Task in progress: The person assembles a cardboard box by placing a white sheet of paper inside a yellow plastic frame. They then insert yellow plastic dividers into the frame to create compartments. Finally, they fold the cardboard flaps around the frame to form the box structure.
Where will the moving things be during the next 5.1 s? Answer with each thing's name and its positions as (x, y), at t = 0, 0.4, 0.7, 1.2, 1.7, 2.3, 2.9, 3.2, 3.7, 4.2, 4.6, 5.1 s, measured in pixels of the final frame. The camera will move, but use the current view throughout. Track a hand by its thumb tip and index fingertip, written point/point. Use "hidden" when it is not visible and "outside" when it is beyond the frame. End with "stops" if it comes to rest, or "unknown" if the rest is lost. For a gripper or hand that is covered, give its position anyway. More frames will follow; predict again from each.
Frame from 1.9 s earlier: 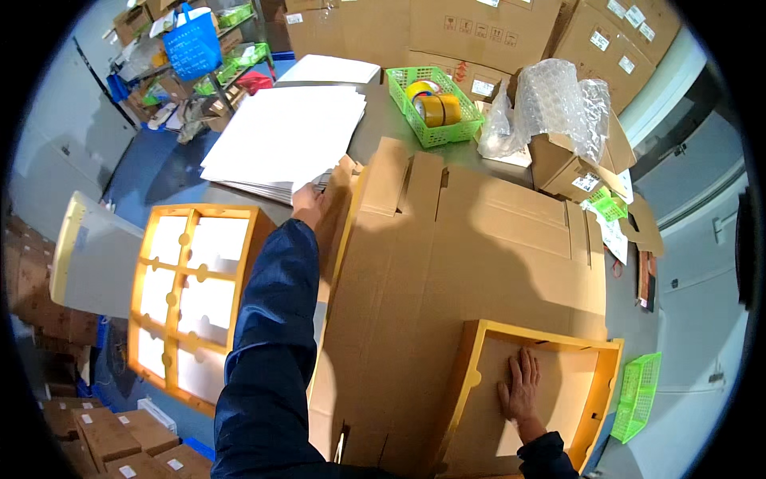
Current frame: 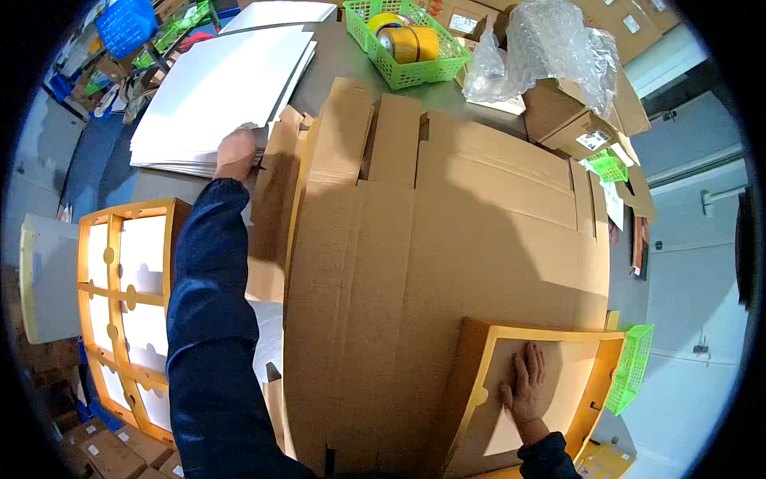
white cardboard sheet: (221, 98) (184, 63) outside outside (464, 452) outside outside (169, 459) (159, 413) (164, 399) (153, 421) (154, 429)
left hand: (247, 134)/(243, 136) (237, 88)/(231, 86) (332, 453)/(314, 443) outside outside/(385, 477) outside outside outside (137, 473)/(139, 469) (92, 382)/(95, 380) (97, 343)/(101, 342) (96, 334)/(97, 336)
right hand: (504, 382)/(518, 356) (510, 368)/(522, 343) (525, 347)/(527, 323) (613, 340)/(598, 331) (585, 373)/(578, 367) (597, 445)/(603, 418) outside/(175, 478) (179, 427)/(181, 419) (193, 410)/(195, 404) (190, 423)/(195, 421) (158, 433)/(163, 435) (154, 447)/(160, 451)

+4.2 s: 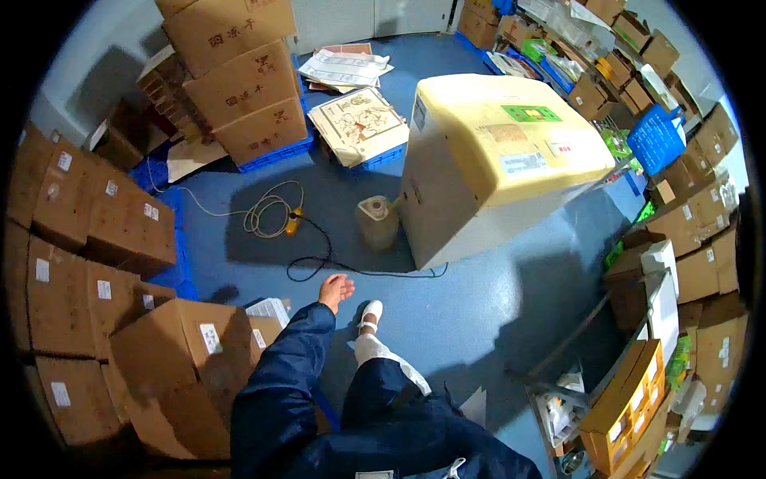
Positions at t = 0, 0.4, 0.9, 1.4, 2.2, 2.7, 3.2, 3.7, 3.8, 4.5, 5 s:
white cardboard sheet: (474, 407) (454, 425) (446, 431) (438, 432) (523, 405) outside outside outside outside outside hidden
translucent plastic jug: (377, 223) (377, 223) (378, 215) (379, 212) (394, 219) hidden hidden hidden hidden hidden hidden
left hand: (345, 277)/(347, 276) (361, 229)/(363, 233) (367, 220)/(369, 225) (365, 221)/(369, 224) (441, 327)/(440, 321) (547, 414)/(538, 412) outside outside outside outside unknown
right hand: (471, 438)/(475, 439) (452, 437)/(456, 442) (436, 450)/(439, 456) (429, 459)/(431, 466) (507, 463)/(504, 460) outside outside unknown

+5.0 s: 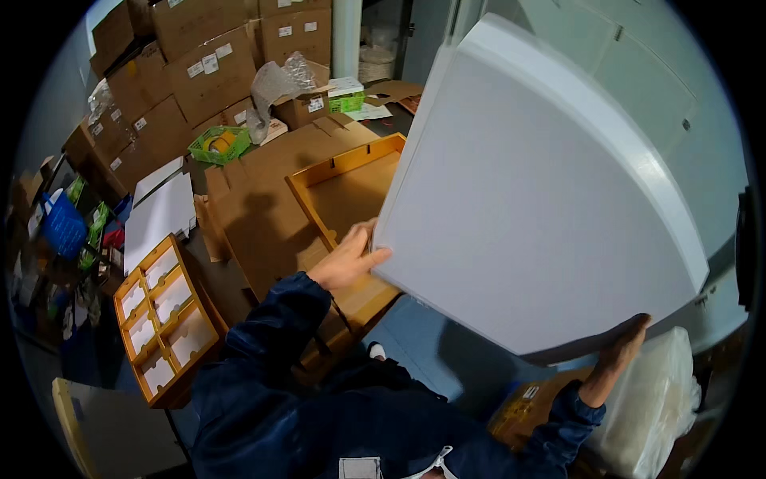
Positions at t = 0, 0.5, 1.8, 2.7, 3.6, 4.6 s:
white cardboard sheet: (533, 204) (426, 103) (364, 173) (371, 168) (359, 177) (348, 179)
left hand: (389, 254)/(384, 222) (265, 138)/(285, 124) (328, 231)/(320, 248) (351, 219)/(345, 228) (328, 242)/(324, 255) (363, 249)/(366, 247)
right hand: (647, 317)/(636, 304) (589, 177)/(582, 165) (438, 143)/(433, 149) (459, 123)/(451, 124) (407, 132)/(407, 146) (423, 135)/(413, 145)

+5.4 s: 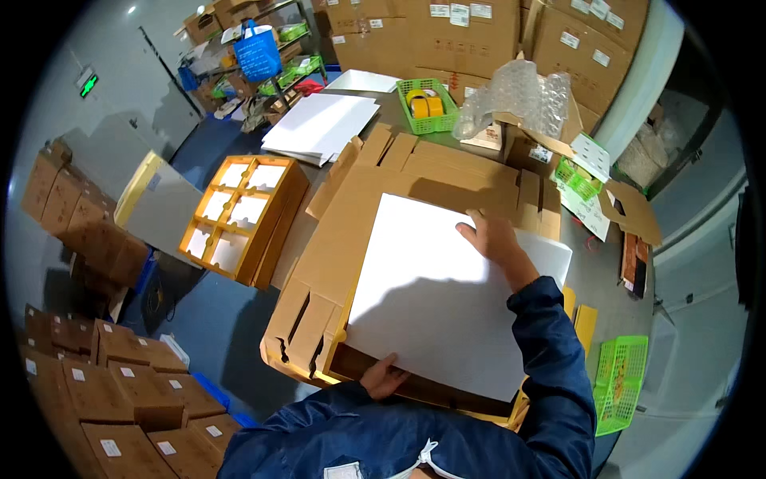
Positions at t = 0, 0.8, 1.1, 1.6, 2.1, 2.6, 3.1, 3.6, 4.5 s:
white cardboard sheet: (449, 293) (449, 319) (449, 318) (447, 311) (443, 314) (441, 315) (438, 314) (446, 315) (446, 315)
long yellow slotted divider: (584, 329) (584, 329) (584, 329) (584, 329) (584, 329) (584, 329) (584, 329) (589, 352) (558, 301)
left hand: (396, 355)/(404, 352) (420, 256)/(422, 237) (419, 260)/(416, 241) (400, 249)/(399, 238) (406, 286)/(416, 264) unknown
right hand: (463, 227)/(474, 219) (464, 270)/(470, 246) (500, 294)/(523, 272) (529, 305)/(534, 291) (524, 326)/(529, 309) (474, 336)/(485, 310) (445, 349)/(452, 320) (564, 361)/(581, 353) (550, 362)/(577, 333)

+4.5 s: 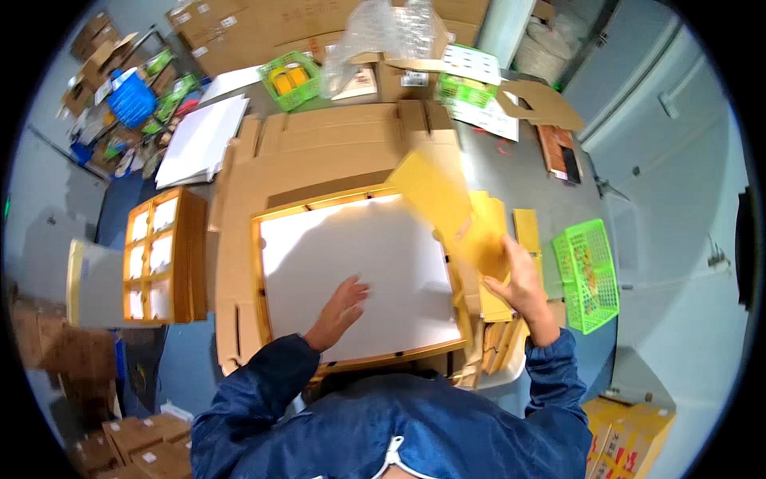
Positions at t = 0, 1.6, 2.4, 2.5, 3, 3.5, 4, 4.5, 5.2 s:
long yellow slotted divider: (457, 218) (344, 349) (307, 319) (307, 319) (284, 295) (284, 291) (265, 321) (271, 318) (305, 301)
left hand: (359, 309)/(361, 281) (352, 347)/(361, 319) (252, 260)/(269, 249) (252, 260)/(268, 249) (292, 302)/(321, 285) (331, 316)/(341, 299) (350, 352)/(368, 337) (343, 347)/(362, 333) (342, 366)/(343, 339)
right hand: (492, 281)/(508, 242) (363, 361)/(373, 330) (383, 391)/(397, 342) (383, 391)/(397, 344) (372, 365)/(375, 359) (371, 344)/(381, 339) (362, 352)/(360, 335) (371, 352)/(373, 340) (403, 332)/(409, 322)

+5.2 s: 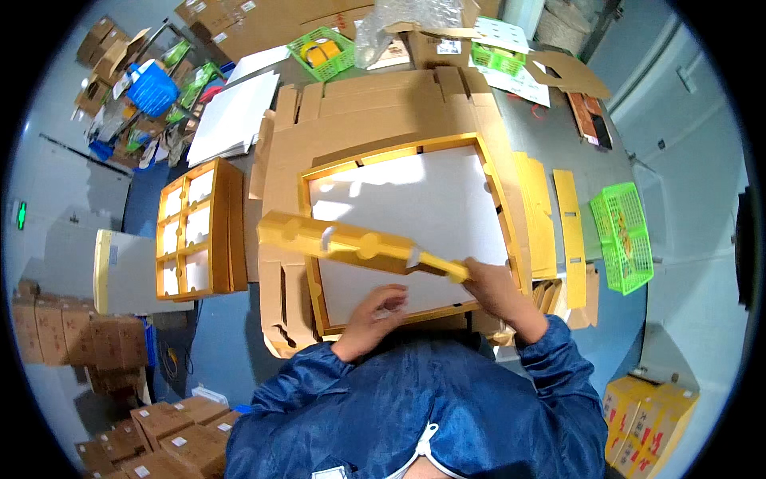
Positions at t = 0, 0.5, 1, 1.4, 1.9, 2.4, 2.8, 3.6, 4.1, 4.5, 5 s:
yellow box tray: (410, 231) (410, 231) (410, 231) (410, 231) (422, 233) (419, 231) (402, 227) (405, 224) (405, 199) (405, 199) (410, 237)
long yellow slotted divider: (365, 247) (431, 265) (448, 248) (425, 236) (427, 239) (415, 227) (401, 224) (396, 228) (400, 183) stops
short yellow divider strip: (539, 217) (539, 217) (539, 217) (539, 217) (539, 217) (539, 217) (539, 217) (539, 217) (539, 217) (532, 207) (501, 177)
left hand: (402, 317)/(401, 290) (335, 295)/(329, 283) (359, 288)/(353, 280) (332, 273)/(319, 257) (328, 275)/(320, 266) (415, 241)/(409, 214) (475, 221)/(471, 216) (480, 217)/(473, 214) (365, 221)/(369, 205) (339, 280)/(348, 266) (421, 322)/(422, 309)
right hand: (460, 283)/(465, 272) (527, 259)/(518, 236) (366, 284)/(363, 276) (348, 262)/(347, 257) (341, 254)/(341, 249) (493, 232)/(504, 211) (498, 248)/(507, 246) (495, 257)/(502, 249) (538, 214)/(549, 204) (525, 252)/(540, 240) (532, 259)/(552, 227)

